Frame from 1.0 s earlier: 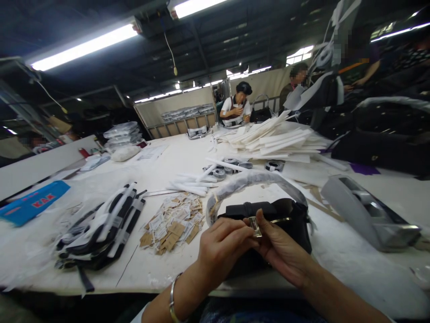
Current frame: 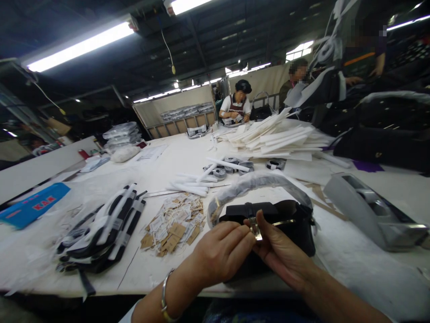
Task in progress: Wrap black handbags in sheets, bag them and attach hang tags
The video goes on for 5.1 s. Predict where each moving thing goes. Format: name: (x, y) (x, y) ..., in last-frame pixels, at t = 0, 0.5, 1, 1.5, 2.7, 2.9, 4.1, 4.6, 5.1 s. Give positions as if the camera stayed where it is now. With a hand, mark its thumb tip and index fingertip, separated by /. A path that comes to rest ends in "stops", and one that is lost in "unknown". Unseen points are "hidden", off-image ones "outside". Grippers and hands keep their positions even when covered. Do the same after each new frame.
black handbag: (265, 233) (266, 231) (267, 232) (268, 233) (272, 240) (274, 242) (260, 241) (264, 239) (251, 209)
left hand: (251, 245)/(258, 238) (257, 245)/(258, 243) (256, 241)/(256, 248) (256, 244)/(255, 246) (269, 253)/(273, 241) (272, 257)/(269, 254) outside (238, 261)/(213, 226) (218, 215)/(209, 204)
right hand: (258, 212)/(249, 222) (257, 219)/(253, 235) (260, 229)/(251, 250) (261, 234)/(244, 245) (267, 250)/(262, 263) (265, 256)/(267, 272) (261, 240)/(257, 235) (276, 241)/(267, 238) (287, 197)/(284, 192)

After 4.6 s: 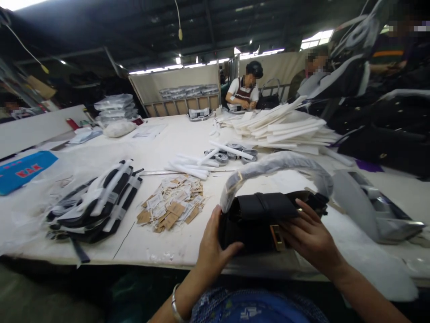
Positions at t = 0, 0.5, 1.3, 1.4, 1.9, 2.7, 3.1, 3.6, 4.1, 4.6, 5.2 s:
black handbag: (269, 223) (255, 195) (250, 216) (250, 219) (249, 213) (248, 213) (246, 214) stops
translucent white wrapping sheet: hidden hidden hidden hidden hidden hidden hidden (303, 184) (302, 161) (255, 213) (250, 199)
left hand: (239, 241)/(217, 206) (221, 197)/(212, 186) (242, 238)/(254, 221) (238, 235)/(251, 227) (247, 235)/(255, 215) (245, 243)/(256, 230) (247, 241)/(257, 230) unknown
right hand: (280, 226)/(272, 222) (294, 186)/(289, 181) (270, 231)/(252, 217) (273, 232)/(253, 222) (264, 232)/(252, 211) (246, 214)/(249, 218) (241, 209)/(252, 221) (296, 169)/(299, 166) (301, 147)/(302, 134) (261, 193)/(246, 187) (255, 209)/(244, 200)

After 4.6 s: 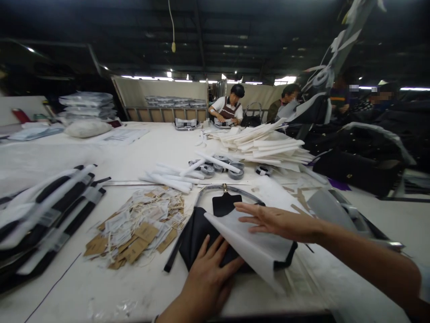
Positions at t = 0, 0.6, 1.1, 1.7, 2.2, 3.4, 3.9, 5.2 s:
translucent white wrapping sheet: (249, 239) (241, 220) (235, 216) (232, 215) (231, 209) (239, 229) (243, 219) (228, 223)
left hand: (234, 279)/(245, 257) (226, 278)/(246, 256) (233, 281)/(246, 256) (237, 283)/(247, 257) (237, 284)/(247, 256) (236, 282)/(245, 258) (237, 281)/(246, 255) (205, 247)/(216, 240)
right hand: (254, 213)/(236, 205) (249, 233)/(235, 221) (249, 251)/(235, 225) (239, 233)/(237, 240) (233, 223)/(228, 216) (249, 235)/(229, 226) (249, 233)/(221, 218) (260, 242)/(233, 233)

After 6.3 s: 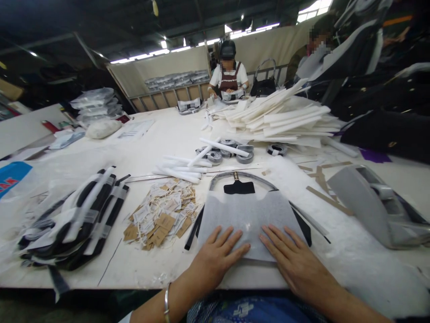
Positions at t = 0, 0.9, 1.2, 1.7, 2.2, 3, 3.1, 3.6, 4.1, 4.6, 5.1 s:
black handbag: (250, 229) (250, 224) (250, 227) (251, 225) (249, 224) (249, 221) (248, 219) (246, 209) (248, 218) (247, 216) (250, 222)
translucent white wrapping sheet: (247, 224) (248, 220) (247, 222) (248, 223) (248, 220) (247, 219) (247, 216) (246, 208) (248, 217) (249, 214) (249, 221)
left hand: (234, 255)/(250, 245) (249, 239)/(244, 236) (246, 240)/(249, 225) (247, 239)/(249, 226) (247, 239)/(248, 220) (236, 237)/(238, 213) (232, 228)/(235, 208) (236, 203)/(230, 199) (235, 207)/(233, 197) (240, 207)/(242, 207) (249, 242)/(249, 213)
right hand: (280, 255)/(261, 238) (276, 230)/(251, 223) (276, 231)/(252, 225) (276, 234)/(251, 229) (272, 231)/(252, 219) (271, 233)/(258, 215) (269, 228)/(259, 210) (264, 199)/(260, 196) (260, 199)/(253, 196) (261, 204)/(252, 200) (260, 227)/(250, 204)

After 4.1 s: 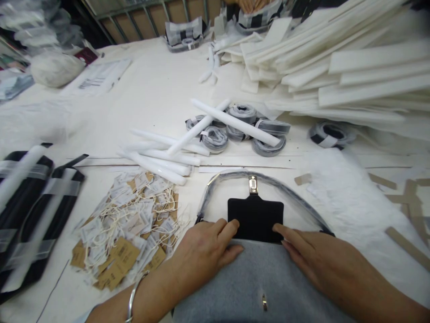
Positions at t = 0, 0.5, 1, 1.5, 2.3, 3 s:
black handbag: (262, 287) (262, 287) (264, 296) (264, 294) (262, 315) (265, 319)
translucent white wrapping sheet: (262, 284) (265, 282) (264, 294) (283, 315) (265, 320) outside
left hand: (239, 248)/(238, 226) (251, 261)/(253, 254) outside/(267, 281) outside/(266, 287) outside/(260, 293) outside
right hand: (289, 244)/(273, 227) (294, 268)/(274, 245) (280, 300)/(269, 254) (252, 201)/(253, 195) outside/(257, 308) (274, 314)/(255, 301)

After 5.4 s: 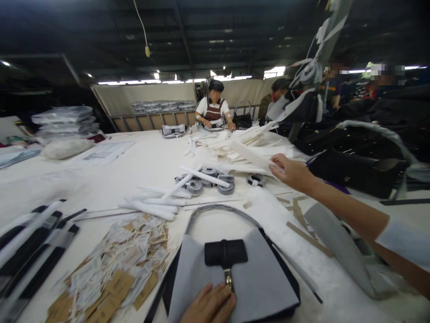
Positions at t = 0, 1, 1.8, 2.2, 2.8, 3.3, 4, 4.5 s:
black handbag: (228, 274) (225, 292) (231, 276) (230, 278) (231, 286) (228, 284) (234, 294) (236, 294)
translucent white wrapping sheet: (232, 274) (225, 287) (232, 273) (232, 273) (230, 274) (228, 274) (225, 280) (228, 280)
flat white foam strip: (254, 157) (220, 287) (232, 282) (228, 278) (228, 280) (225, 280) (233, 285) (235, 282)
white foam roll: (206, 177) (206, 177) (202, 175) (219, 218) outside outside (236, 268) (248, 265)
left hand: (227, 315)/(236, 301) outside/(240, 315) (232, 317)/(241, 291) (229, 313)/(240, 284) outside/(242, 284) outside/(241, 284) (226, 309)/(235, 265) (225, 304)/(232, 262)
right hand: (271, 167)/(271, 161) (255, 295)/(231, 283) (212, 181)/(210, 174) (259, 213)/(251, 204) outside/(274, 311) outside/(267, 313) (283, 266)/(262, 260) outside/(304, 322)

